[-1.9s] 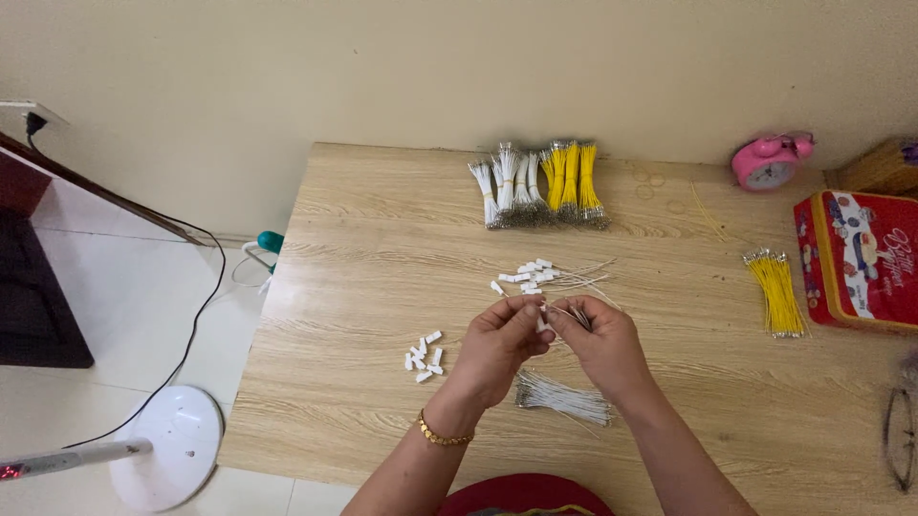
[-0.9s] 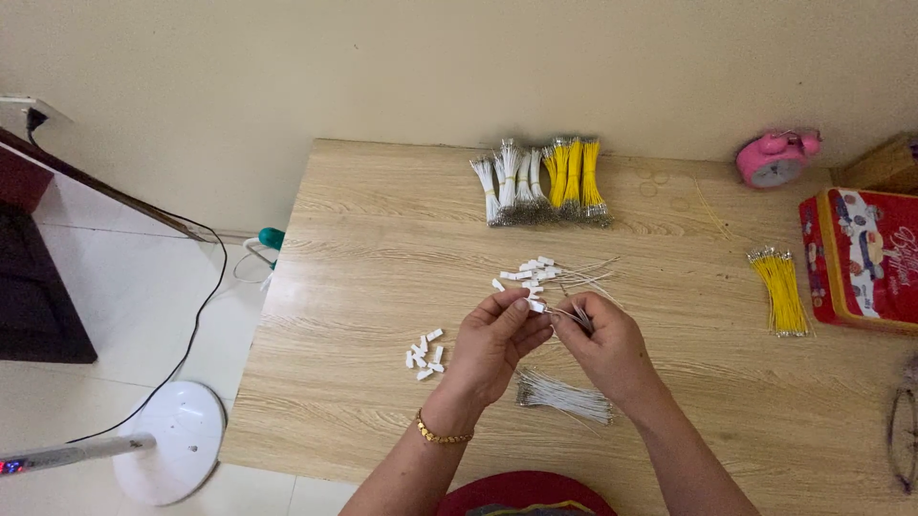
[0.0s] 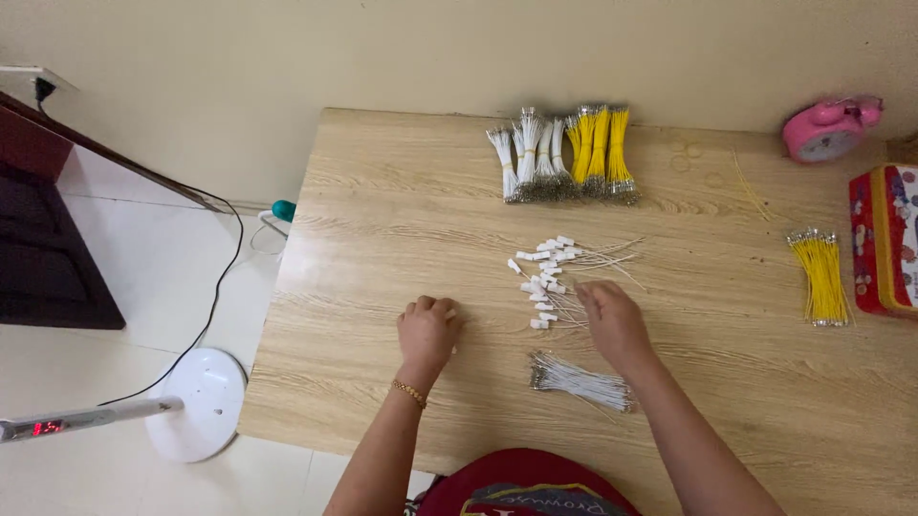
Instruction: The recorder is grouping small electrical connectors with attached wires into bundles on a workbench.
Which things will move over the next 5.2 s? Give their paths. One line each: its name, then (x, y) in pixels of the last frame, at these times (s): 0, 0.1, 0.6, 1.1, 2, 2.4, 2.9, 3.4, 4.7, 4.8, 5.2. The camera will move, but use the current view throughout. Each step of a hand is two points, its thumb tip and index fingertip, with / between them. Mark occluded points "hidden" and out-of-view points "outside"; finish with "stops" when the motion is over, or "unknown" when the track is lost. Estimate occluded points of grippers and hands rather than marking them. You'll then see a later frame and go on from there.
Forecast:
small bunch of white wires: (585, 292) (585, 287) (595, 299) (598, 303) (585, 303) (569, 312) (585, 293) (577, 303) (577, 306) (572, 308) (564, 323)
white plastic connector: hidden hidden (557, 291) (551, 291) (557, 293) (550, 313) hidden hidden hidden hidden hidden
left hand: (460, 319)/(452, 307) (452, 317)/(450, 310) (547, 296)/(553, 281) (539, 289)/(550, 274) (543, 291)/(543, 288) (545, 314)/(545, 306) (458, 331)/(442, 326) (529, 309)/(532, 300) (539, 293)/(542, 301) (542, 297)/(543, 304) (534, 310)/(536, 314)
right hand: (585, 299)/(580, 306) (581, 295)/(578, 298) (576, 299)/(570, 303) (581, 309)/(580, 303) (576, 311)/(571, 309) (566, 321)/(565, 320) (578, 303)/(578, 293) (563, 315)/(560, 317) (571, 319)/(570, 316) (564, 318)/(563, 315) (556, 330)/(556, 334)

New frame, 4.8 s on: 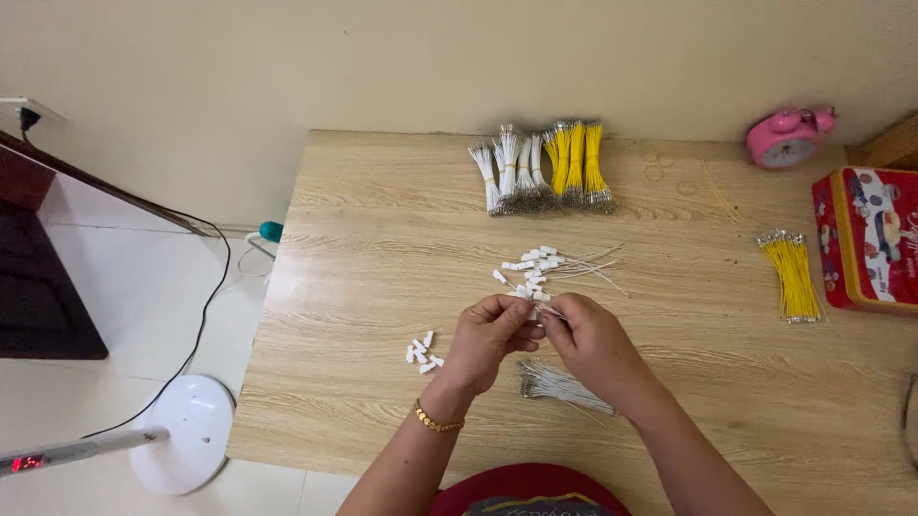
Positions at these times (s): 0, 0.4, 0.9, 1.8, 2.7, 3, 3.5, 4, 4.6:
left hand: (526, 303)/(527, 311) (520, 318)/(522, 323) (436, 339)/(430, 337) (528, 317)/(532, 315) (518, 315)/(521, 300) (521, 316)/(522, 302) (524, 321)/(523, 309) (442, 323)/(438, 301) (458, 343)/(455, 335)
right hand: (548, 322)/(547, 320) (541, 337)/(542, 340) (564, 307)/(554, 298) (543, 322)/(541, 315) (552, 326)/(553, 320) (547, 325)/(543, 321) (541, 331)/(540, 329) (552, 323)/(548, 323) (532, 325)/(529, 325)

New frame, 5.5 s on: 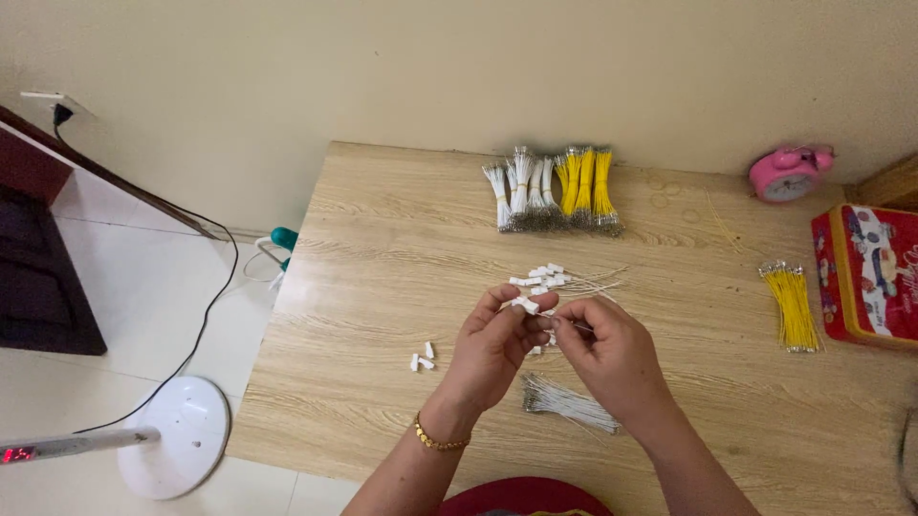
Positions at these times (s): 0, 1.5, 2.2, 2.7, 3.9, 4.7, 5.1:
small bunch of white wires: (575, 324) (562, 346) (557, 347) (566, 331) (571, 322) (551, 330) (566, 302)
white plastic connector: hidden hidden (488, 332) (538, 327) (536, 315) hidden hidden
left hand: (518, 308)/(514, 292) (527, 330)/(516, 319) (485, 329)/(487, 321) (530, 325)/(534, 322) (521, 309)/(525, 300) (458, 344)/(442, 321) (446, 345)/(435, 346)
right hand: (560, 325)/(559, 325) (559, 356)/(567, 355) (560, 360)/(559, 357) (555, 339)/(549, 332) (556, 329)/(554, 326) (550, 334)/(545, 333) (565, 315)/(559, 293)

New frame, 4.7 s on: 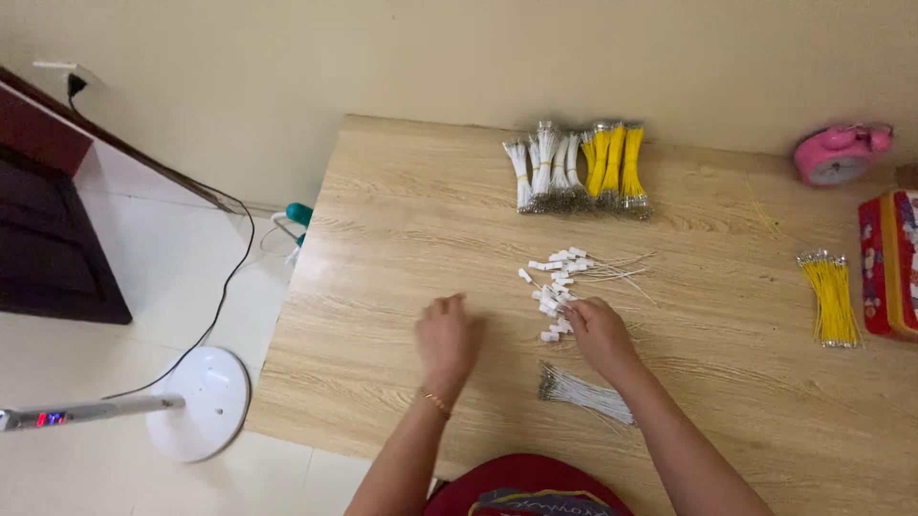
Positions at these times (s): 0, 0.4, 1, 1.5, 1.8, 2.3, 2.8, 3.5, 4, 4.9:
small bunch of white wires: (574, 311) (593, 284) (599, 298) (605, 307) (606, 307) (601, 306) (592, 305) (579, 306) stops
white plastic connector: hidden hidden (567, 299) (556, 293) (558, 296) (559, 300) (558, 300) (549, 304) (532, 299) hidden
left hand: (476, 322)/(461, 298) (464, 323)/(453, 323) (558, 298)/(566, 284) (551, 299)/(556, 282) (553, 301)/(559, 283) (555, 305)/(561, 289) (554, 303)/(561, 289) (547, 309)/(554, 294) (481, 321)/(466, 290) (505, 303)/(505, 287)
right hand: (573, 316)/(567, 313) (590, 297)/(585, 274) (583, 311)/(580, 300) (590, 316)/(582, 315) (594, 315)/(587, 316) (586, 316)/(582, 319) (577, 314)/(575, 316) (570, 312)/(566, 319) (577, 311)/(574, 311) (574, 313)/(570, 301)

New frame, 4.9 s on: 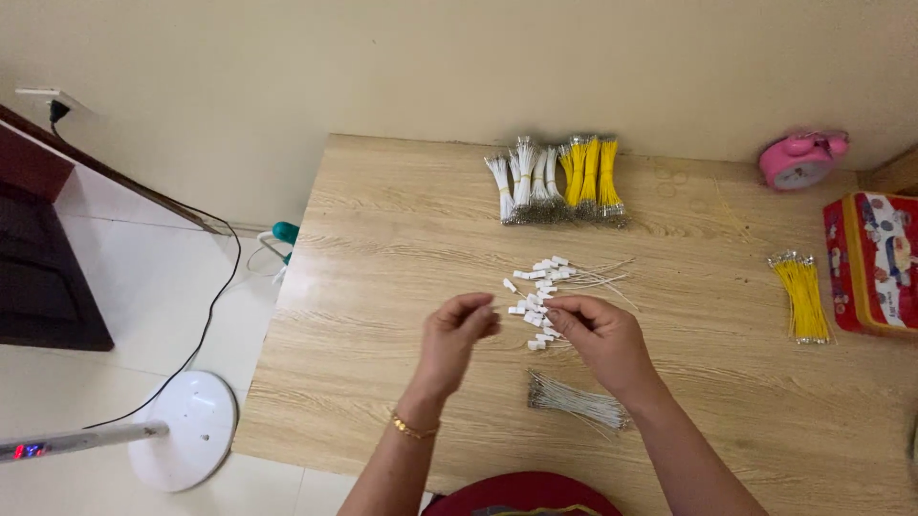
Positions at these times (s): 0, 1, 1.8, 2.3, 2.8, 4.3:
small bunch of white wires: (562, 308) (578, 318) hidden hidden hidden hidden
white plastic connector: hidden (535, 309) (544, 312) (516, 304) (514, 300) hidden
white plastic connector: (429, 355) (429, 355) (429, 355) hidden hidden (526, 308)
single white wire: hidden hidden hidden hidden (557, 381) (574, 320)
left hand: (487, 311)/(487, 296) (524, 311)/(531, 298) (532, 310)/(537, 302) (458, 328)/(437, 310) (438, 352)/(426, 342) (517, 308)/(525, 295)
right hand: (553, 317)/(549, 306) (569, 320)/(567, 323) (564, 320)/(560, 321) (566, 312)/(559, 304) (552, 380)/(560, 381) (563, 321)/(559, 327)

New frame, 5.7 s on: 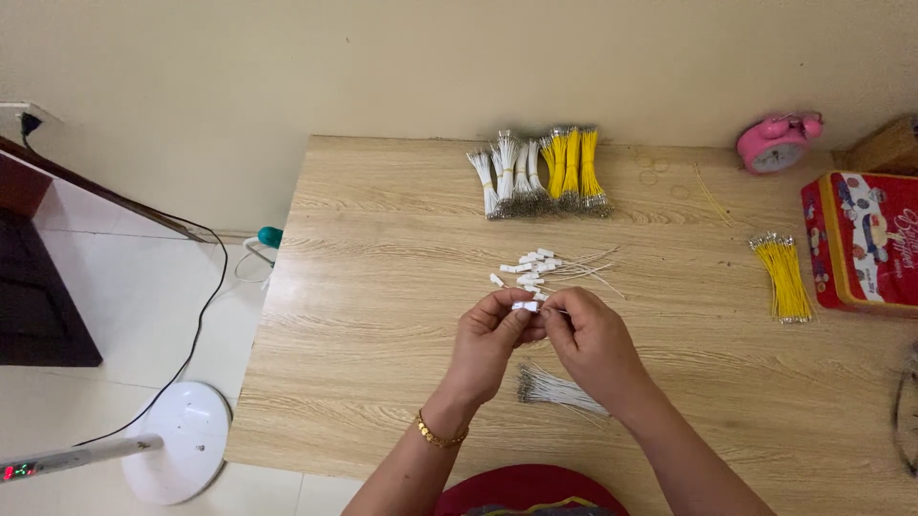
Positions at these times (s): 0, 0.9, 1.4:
pile of white connectors with wires: (544, 272) (544, 295) (547, 295)
left hand: (521, 311)/(526, 297) (518, 325)/(509, 291) (502, 298)/(503, 273)
right hand: (549, 315)/(545, 318) (540, 344)/(563, 285) (550, 337)/(573, 286)

